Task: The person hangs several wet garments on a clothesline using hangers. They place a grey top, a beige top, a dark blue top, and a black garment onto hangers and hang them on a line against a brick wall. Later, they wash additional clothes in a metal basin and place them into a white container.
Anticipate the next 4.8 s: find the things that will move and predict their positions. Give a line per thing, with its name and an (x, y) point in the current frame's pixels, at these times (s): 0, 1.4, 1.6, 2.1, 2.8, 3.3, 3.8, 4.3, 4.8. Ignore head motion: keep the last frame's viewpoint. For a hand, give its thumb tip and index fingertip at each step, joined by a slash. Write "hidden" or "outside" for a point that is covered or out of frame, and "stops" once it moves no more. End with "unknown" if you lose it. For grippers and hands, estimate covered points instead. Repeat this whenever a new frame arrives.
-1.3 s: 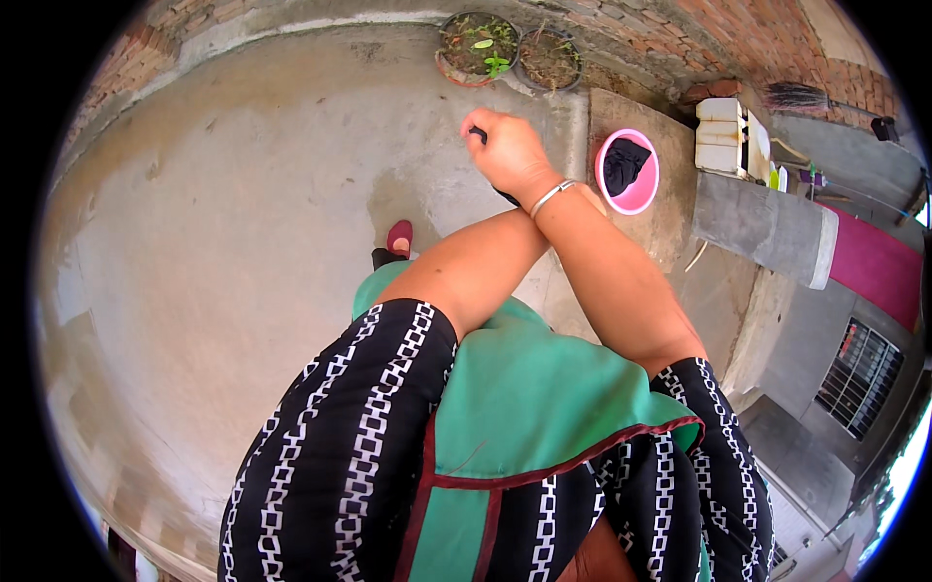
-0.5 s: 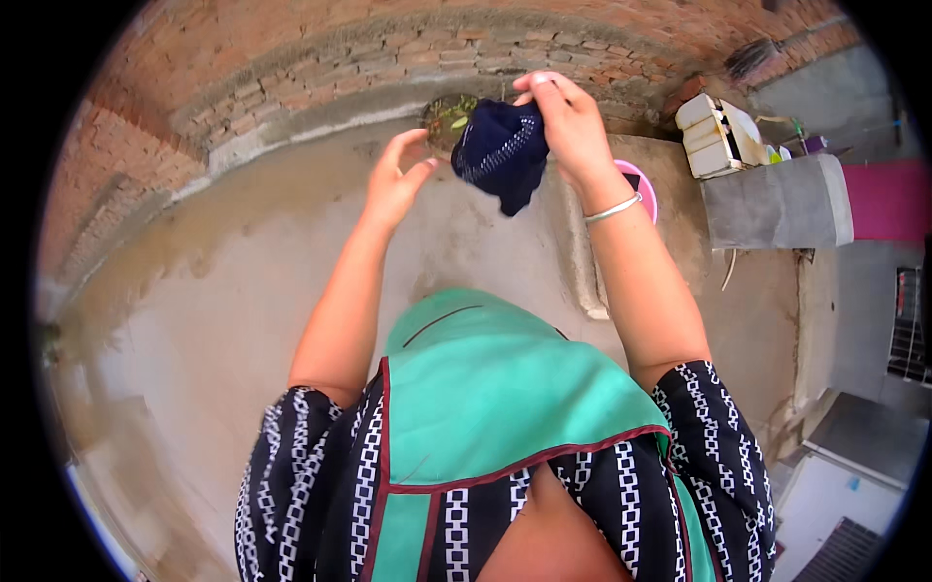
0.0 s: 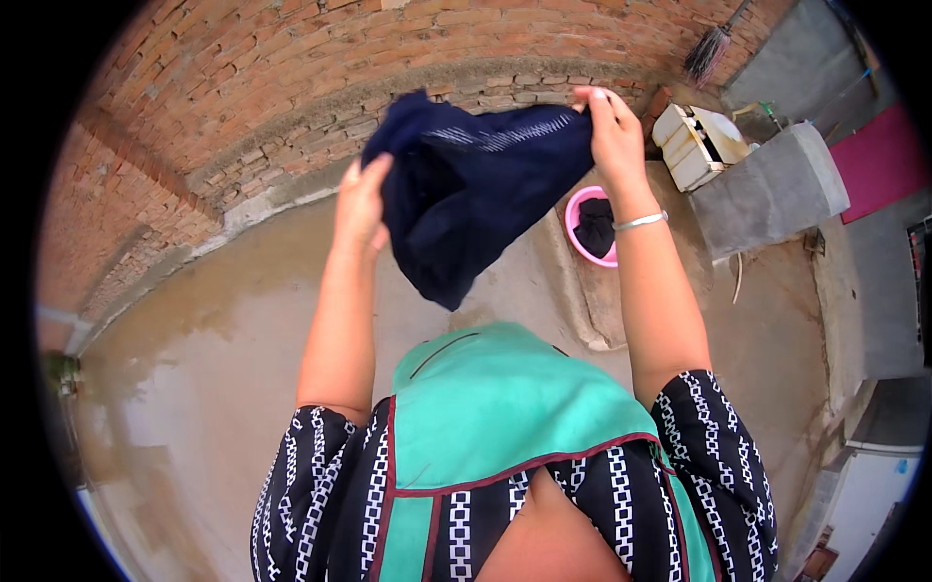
dark navy short-sleeved top: (469, 182) (362, 97) (380, 82) (550, 35) (513, 91) (206, 59) (215, 105) (337, 144) (337, 74)
teal clothes hanger: hidden hidden hidden hidden hidden hidden hidden (467, 1) outside
left hand: (387, 155)/(394, 141) (263, 101)/(264, 88) (361, 210)/(355, 189) (528, 165)/(518, 151) (516, 16)/(526, 17) unknown
right hand: (596, 91)/(579, 92) (440, 30)/(416, 27) outside outside (607, 22)/(590, 16) unknown

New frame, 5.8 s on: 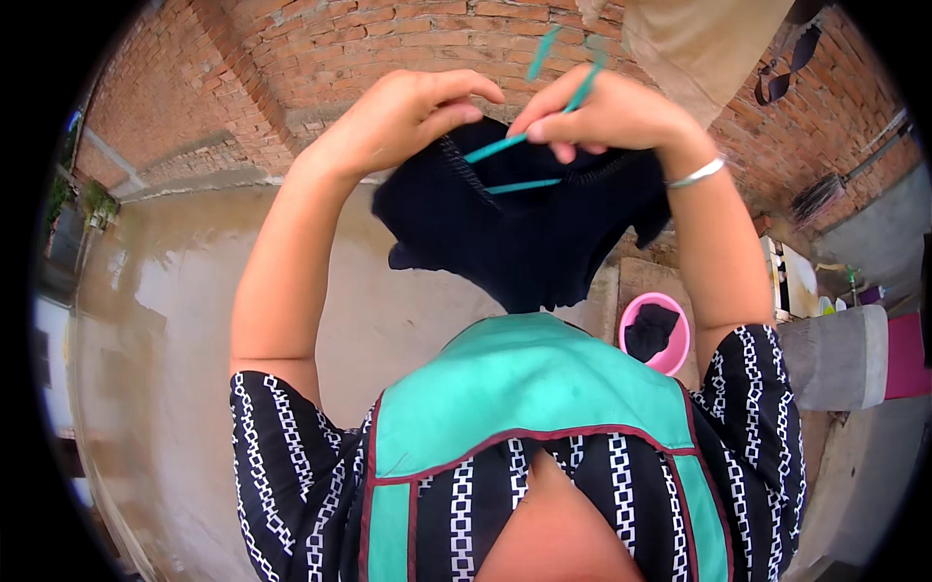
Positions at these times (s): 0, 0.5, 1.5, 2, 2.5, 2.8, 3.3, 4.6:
dark navy short-sleeved top: (517, 218) (499, 219) (427, 180) (475, 126) (591, 78) (693, 26) (625, 2) (324, 105)
teal clothes hanger: (524, 153) (482, 101) (340, 51) outside hidden hidden hidden hidden
left hand: (468, 115)/(481, 102) (447, 100)/(450, 108) (275, 109)/(269, 72) (280, 35)/(293, 32) outside unknown
right hand: (537, 119)/(520, 123) (585, 88)/(575, 114) (478, 36)/(489, 42) outside unknown

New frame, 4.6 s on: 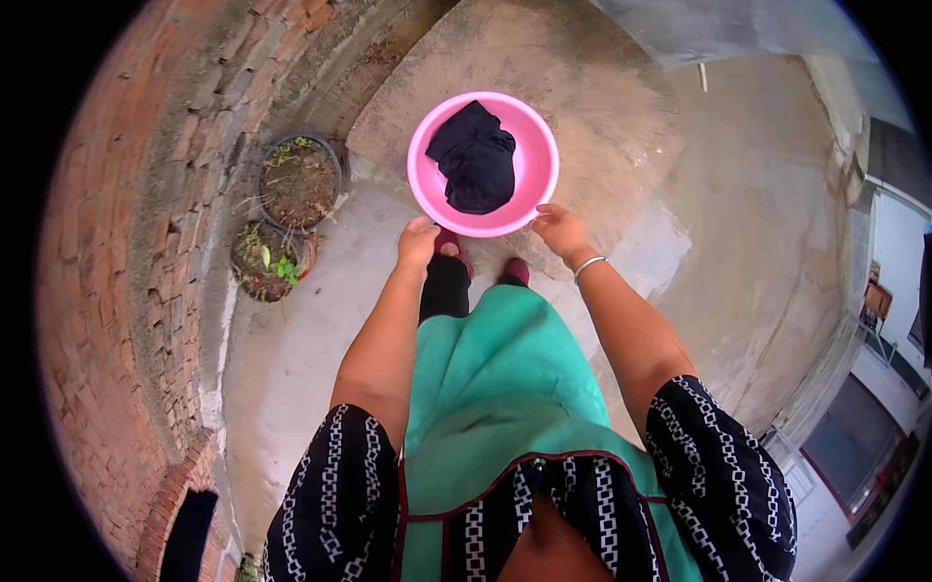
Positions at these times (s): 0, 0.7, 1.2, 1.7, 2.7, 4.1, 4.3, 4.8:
black trousers: (473, 157) (476, 162) (567, 194) hidden outside outside outside outside
left hand: (436, 226)/(428, 217) (459, 150)/(455, 139) (483, 236)/(464, 205) unknown
right hand: (532, 222)/(538, 209) (467, 155)/(484, 121) (605, 237)/(603, 167) unknown

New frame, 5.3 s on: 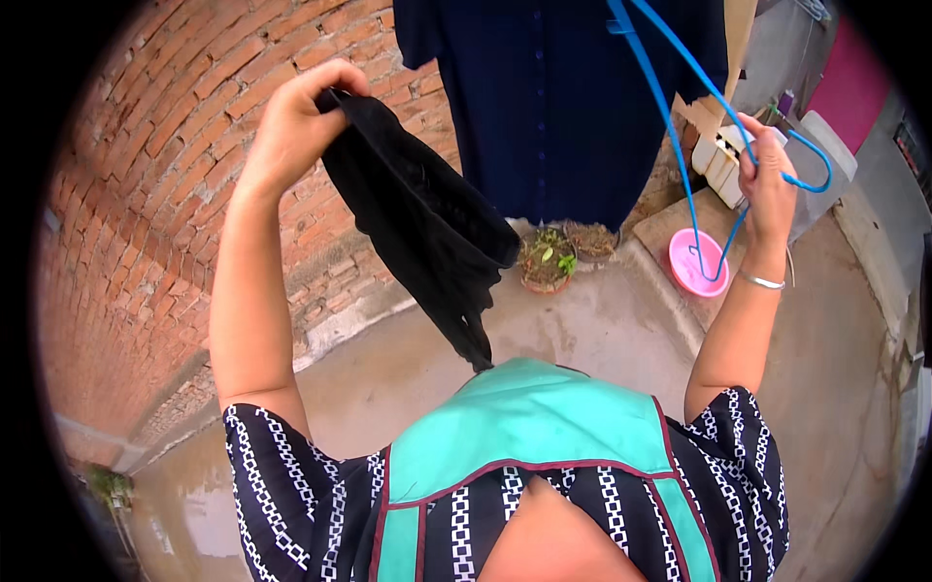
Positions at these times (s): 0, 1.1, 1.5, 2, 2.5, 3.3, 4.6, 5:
black trousers: (422, 218) (497, 236) (518, 228) (525, 222) (439, 93) (567, 147) stops
blue clothes hanger: (699, 131) (478, 80) (532, 121) (495, 61) hidden hidden hidden hidden
pink plastic basin: (699, 263) (699, 263) (699, 263) (699, 263) (699, 263) (699, 263) (699, 263) (709, 247)
left hand: (351, 110)/(357, 101) (338, 229)/(337, 207) (350, 192)/(348, 175) (405, 92)/(408, 91) outside (495, 237)/(502, 224) (685, 285)/(681, 290) (682, 276)/(676, 284)
right hand: (763, 139)/(744, 120) (519, 35)/(503, 47) (541, 105)/(537, 110) (557, 68)/(536, 26) outside (603, 190)/(606, 167) (754, 313)/(749, 314) (769, 329)/(765, 330)

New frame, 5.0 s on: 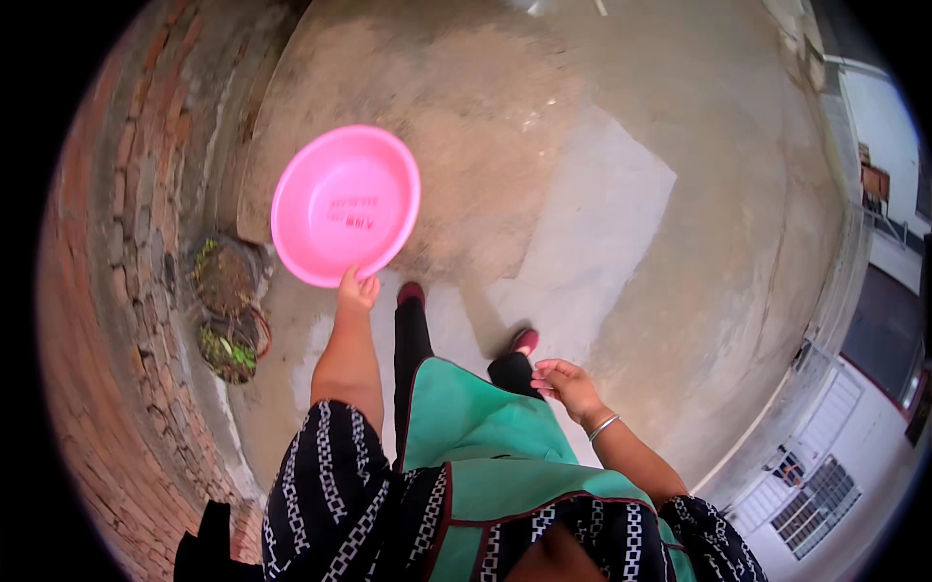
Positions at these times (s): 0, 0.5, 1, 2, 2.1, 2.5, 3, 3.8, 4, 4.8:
pink plastic basin: (345, 205) (508, 170) (688, 30) hidden hidden hidden hidden hidden hidden hidden
left hand: (351, 261)/(355, 267) (470, 248)/(469, 252) (657, 58)/(647, 63) outside unknown
right hand: (545, 370)/(536, 367) (736, 266)/(725, 260) (795, 142)/(787, 137) outside outside unknown

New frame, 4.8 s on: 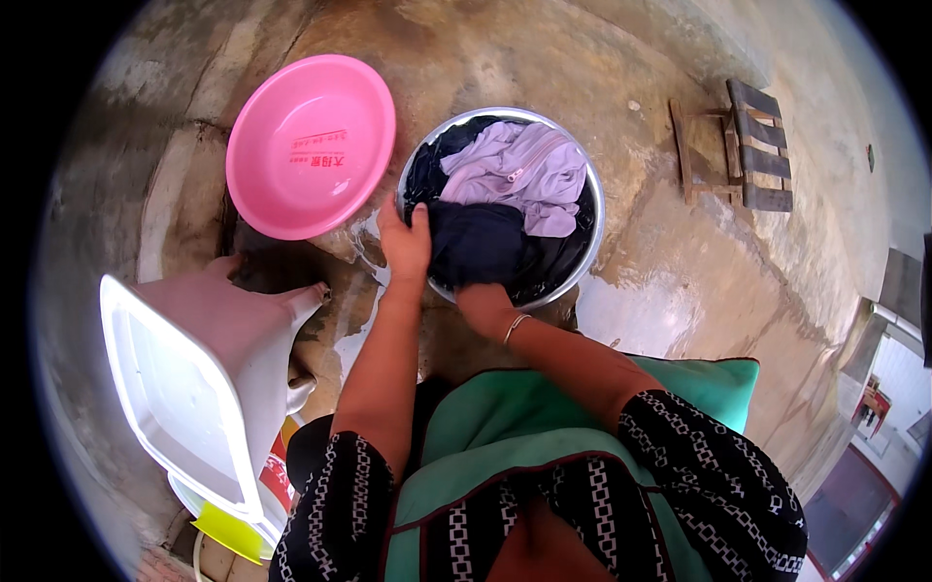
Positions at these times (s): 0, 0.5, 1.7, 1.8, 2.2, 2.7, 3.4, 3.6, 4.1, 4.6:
lilac garment: (517, 172) (503, 171) (476, 208) (482, 202) (488, 214) (474, 219) (471, 226) (473, 225) (499, 14) (589, 94)
dark wet laundry: (484, 244) (502, 263) (542, 247) (536, 243) (531, 251) (535, 250) (532, 275) stops
left hand: (423, 206)/(396, 192) (483, 232)/(463, 189) (479, 234)/(463, 199) (475, 225)/(457, 195) (455, 189)/(447, 188) (472, 211)/(446, 170) (463, 223)/(455, 197) (446, 218)/(447, 198) unknown
right hand: (465, 300)/(463, 294) (516, 221)/(531, 166) (505, 243)/(525, 198) (499, 237)/(520, 201) (510, 200)/(508, 195) (520, 190)/(532, 150) (522, 184)/(520, 175) (541, 217)/(533, 191) (488, 269)/(502, 135) (768, 44)/outside

